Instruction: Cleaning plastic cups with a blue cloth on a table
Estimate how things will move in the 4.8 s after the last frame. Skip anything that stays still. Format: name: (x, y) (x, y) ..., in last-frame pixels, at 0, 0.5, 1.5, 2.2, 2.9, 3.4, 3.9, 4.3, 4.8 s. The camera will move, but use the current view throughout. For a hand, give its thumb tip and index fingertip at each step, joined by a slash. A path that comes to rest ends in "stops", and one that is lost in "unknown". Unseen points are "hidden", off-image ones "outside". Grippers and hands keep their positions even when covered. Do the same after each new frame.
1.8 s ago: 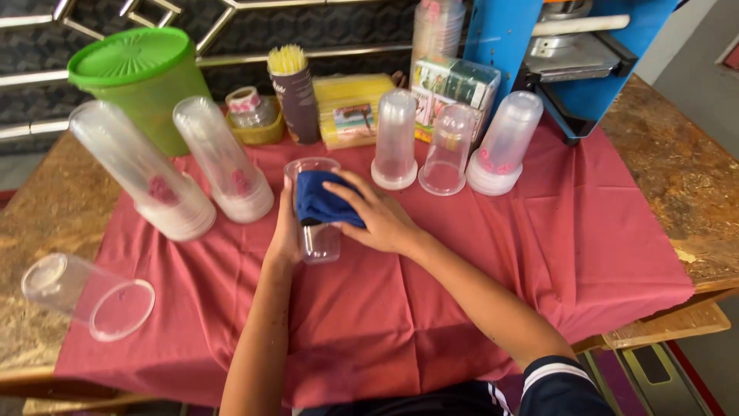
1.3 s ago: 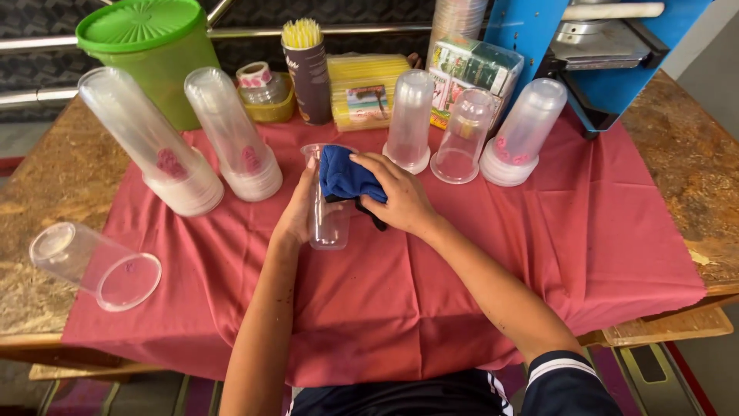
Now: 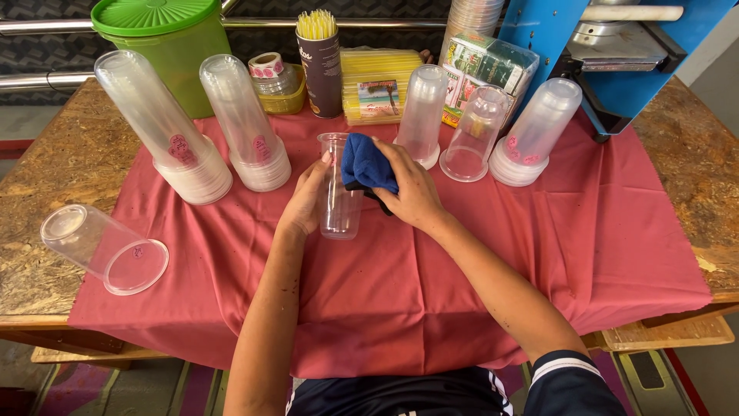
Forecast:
clear plastic cup: (341, 188) (334, 185) (327, 183) (338, 193) (338, 192) (336, 190) (325, 184) (319, 178) (319, 178)
blue cloth: (366, 165) (357, 176) (351, 196) (364, 174) (363, 174) (361, 180) (353, 198) (351, 207) (349, 209)
left hand: (331, 154)/(342, 161) (313, 147)/(339, 153) (303, 147)/(319, 153) (319, 150)/(356, 162) (321, 148)/(352, 159) (320, 146)/(335, 155) (290, 151)/(326, 155) (289, 154)/(315, 148) (295, 152)/(317, 152)
right hand: (371, 182)/(372, 138) (363, 196)/(359, 152) (364, 216)/(350, 177) (371, 196)/(367, 155) (370, 196)/(366, 156) (367, 201)/(360, 160) (363, 218)/(351, 178) (365, 216)/(346, 183) (348, 218)/(345, 182)

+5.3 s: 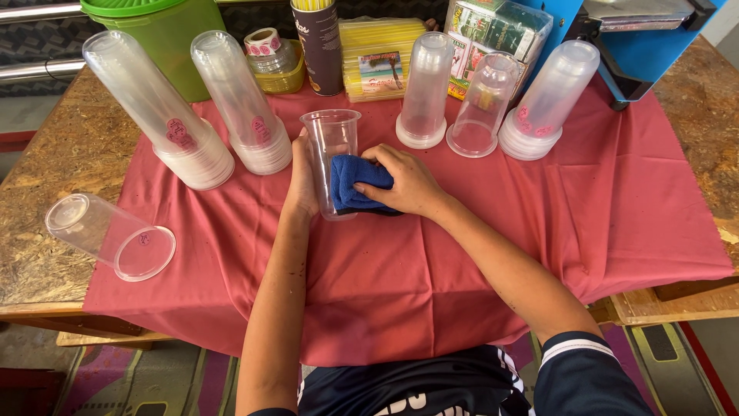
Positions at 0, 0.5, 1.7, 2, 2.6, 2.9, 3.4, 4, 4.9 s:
clear plastic cup: (333, 164) (341, 174) (341, 165) (349, 171) (329, 164) (325, 162) (329, 160) (343, 167) (350, 165)
blue cloth: (359, 184) (370, 164) (384, 147) (383, 147) (359, 178) (355, 182) (356, 182) (368, 162) (382, 140)
left hand: (310, 128)/(327, 126) (330, 129)/(345, 137) (310, 125)/(342, 128) (336, 127)/(346, 127) (298, 137)/(320, 132) (301, 135)/(325, 137) (306, 133)/(326, 137) (329, 134)/(333, 131) (339, 141)/(345, 132)
right hand: (356, 188)/(361, 161) (367, 166)/(376, 142) (382, 143)/(397, 125) (378, 146)/(395, 125) (355, 182)/(364, 155) (355, 188)/(361, 161) (354, 189)/(361, 161) (364, 165)/(377, 138) (379, 144)/(403, 145)

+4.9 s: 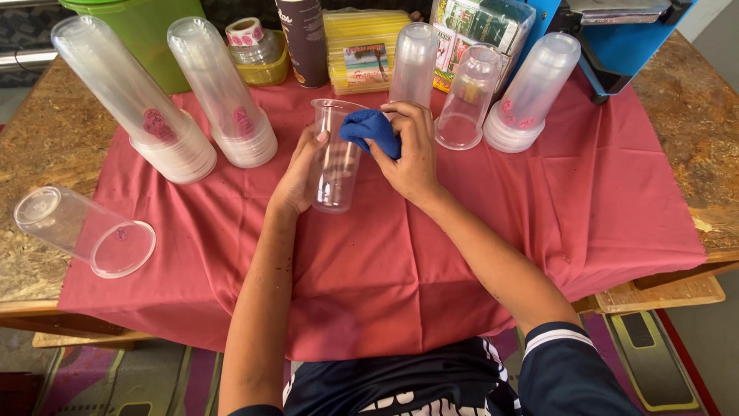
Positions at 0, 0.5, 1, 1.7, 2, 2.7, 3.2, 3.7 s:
clear plastic cup: (337, 157) (341, 169) (344, 168) (343, 167) (337, 154) (319, 134) (335, 133) (338, 139)
blue cloth: (369, 132) (387, 147) (401, 149) (375, 164) (359, 179) (413, 118) (368, 153) (394, 127)
left hand: (325, 132)/(332, 124) (339, 147)/(344, 137) (351, 158)/(346, 138) (326, 133)/(340, 137) (307, 129)/(322, 127) (334, 136)/(299, 105) (351, 148)/(326, 109) (345, 158)/(341, 117)
right hand: (366, 135)/(390, 136) (359, 148)/(363, 166) (383, 153)/(383, 167) (344, 181)/(354, 177) (330, 215)/(329, 201) (419, 108)/(433, 80) (353, 173)/(348, 138) (386, 128)/(392, 100)

